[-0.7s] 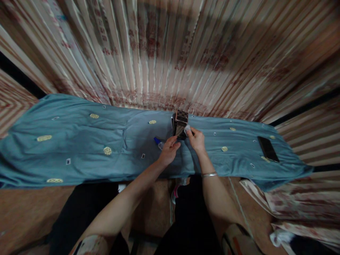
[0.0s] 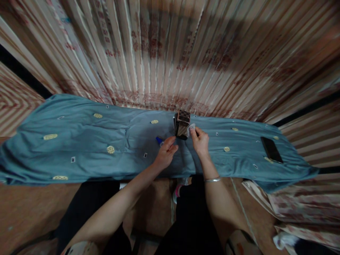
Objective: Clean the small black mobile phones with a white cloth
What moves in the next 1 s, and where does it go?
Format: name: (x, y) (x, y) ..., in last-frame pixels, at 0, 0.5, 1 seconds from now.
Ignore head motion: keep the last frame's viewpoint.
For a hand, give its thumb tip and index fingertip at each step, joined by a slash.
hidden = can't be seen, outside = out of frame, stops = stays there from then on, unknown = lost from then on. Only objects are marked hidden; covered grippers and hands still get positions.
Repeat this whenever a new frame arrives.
small white cloth: (192, 128) (154, 145) (154, 148)
left hand: (177, 146)/(176, 138) (154, 149)/(154, 140) (151, 153)/(152, 145)
right hand: (190, 127)/(187, 131) (155, 146)/(151, 144) (203, 131)/(202, 127)

